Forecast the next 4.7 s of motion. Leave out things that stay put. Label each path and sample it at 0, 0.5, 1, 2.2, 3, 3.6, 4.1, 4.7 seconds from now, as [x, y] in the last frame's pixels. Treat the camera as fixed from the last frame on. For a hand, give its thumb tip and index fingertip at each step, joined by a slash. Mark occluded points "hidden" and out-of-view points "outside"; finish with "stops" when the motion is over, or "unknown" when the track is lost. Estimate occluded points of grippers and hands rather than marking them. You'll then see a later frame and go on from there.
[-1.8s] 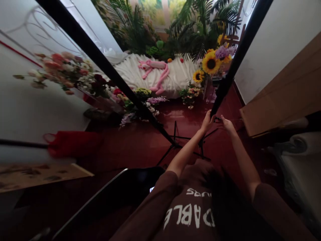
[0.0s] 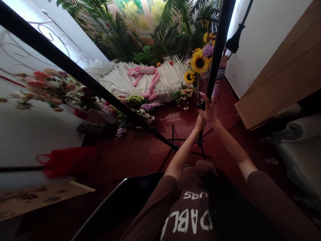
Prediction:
black light stand: [208, 99] [207, 102] [207, 104] [205, 109] stops
black light stand: [133, 115] [133, 115] [133, 115] [133, 115] [130, 119] [130, 120] [124, 118] [126, 118]
left hand: [210, 115]/[207, 109] [208, 113]/[204, 109] [208, 113]/[205, 110] [141, 126]/[143, 125] [144, 124]/[148, 121] unknown
right hand: [200, 106]/[200, 92] [212, 111]/[210, 110] [213, 112]/[212, 111] [189, 129]/[187, 129] [150, 131]/[154, 128] [137, 126]/[138, 122] [107, 110]/[117, 109] [101, 106]/[111, 103]

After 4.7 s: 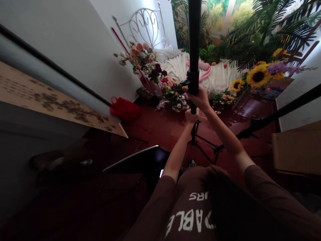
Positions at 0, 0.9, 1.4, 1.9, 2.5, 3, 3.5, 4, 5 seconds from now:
black light stand: [255, 127] [255, 127] [255, 127] [255, 127] [261, 122] [260, 121] [260, 120] stops
right hand: [185, 88]/[188, 88] [199, 122]/[202, 120] [202, 125]/[203, 122] [238, 144]/[239, 142] [255, 135]/[254, 138] [254, 137]/[255, 136] [249, 123]/[250, 126] [269, 106]/[268, 109] [257, 133]/[257, 131]

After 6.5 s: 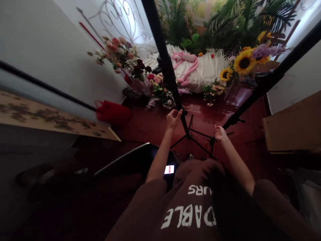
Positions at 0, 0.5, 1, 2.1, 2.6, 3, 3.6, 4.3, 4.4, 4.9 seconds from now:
black light stand: [178, 102] [177, 98] [176, 97] [174, 96] [176, 97] [174, 98] [175, 98] [174, 97] [175, 96] [176, 95]
left hand: [182, 110]/[180, 113] [186, 103]/[183, 105] [186, 100]/[183, 106] [185, 101]/[182, 107] [184, 105]/[180, 106] [184, 104]/[182, 105] [184, 104]/[182, 105] [182, 103]/[181, 104] [179, 107]/[179, 106] [206, 118]/[204, 117]
right hand: [215, 127]/[216, 125] [187, 113]/[181, 116] [186, 111]/[183, 112] [162, 74]/[151, 53] [171, 101]/[166, 88] [180, 110]/[180, 96] [188, 110]/[186, 109] [198, 122]/[195, 120] [206, 128]/[204, 127] [237, 130]/[237, 131]

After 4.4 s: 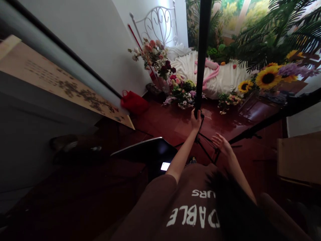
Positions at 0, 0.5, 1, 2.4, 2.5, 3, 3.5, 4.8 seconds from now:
black light stand: [253, 130] [253, 130] [261, 123] [268, 121] [268, 121] [260, 122] stops
left hand: [198, 110]/[197, 109] [221, 126]/[218, 124] [255, 133]/[254, 128] [255, 133]/[253, 128] [255, 133]/[253, 128] [251, 134]/[252, 127] [254, 133]/[251, 126] [255, 133]/[251, 127]
right hand: [219, 136]/[217, 134] [252, 146]/[251, 146] [262, 135]/[254, 138] [277, 105]/[306, 87] [278, 104]/[302, 87] unknown

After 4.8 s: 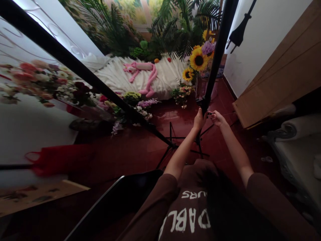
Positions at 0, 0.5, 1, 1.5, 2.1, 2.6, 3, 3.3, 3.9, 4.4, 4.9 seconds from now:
left hand: [207, 112]/[203, 108] [178, 133]/[179, 135] unknown
right hand: [212, 113]/[210, 111] [200, 132]/[200, 130] [181, 132]/[179, 132] [153, 122]/[152, 129] [153, 129]/[154, 126] [133, 123]/[138, 116] [133, 121]/[139, 121] [106, 106]/[119, 108] [100, 107]/[110, 100] [151, 133]/[150, 133] [153, 134]/[151, 123]

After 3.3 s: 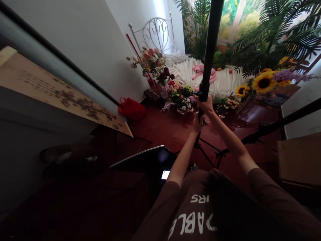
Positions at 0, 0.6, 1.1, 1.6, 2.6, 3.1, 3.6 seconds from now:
left hand: [203, 115]/[201, 111] [202, 115]/[201, 115] [202, 115]/[200, 113] [202, 115]/[201, 114] [202, 115]/[201, 114] [202, 135]/[200, 134] [252, 138]/[250, 133]
right hand: [193, 96]/[197, 100] [195, 96]/[199, 93] [205, 128]/[202, 127] [204, 130]/[206, 121] [210, 125]/[205, 131] [251, 145]/[246, 148] [262, 137]/[258, 142]

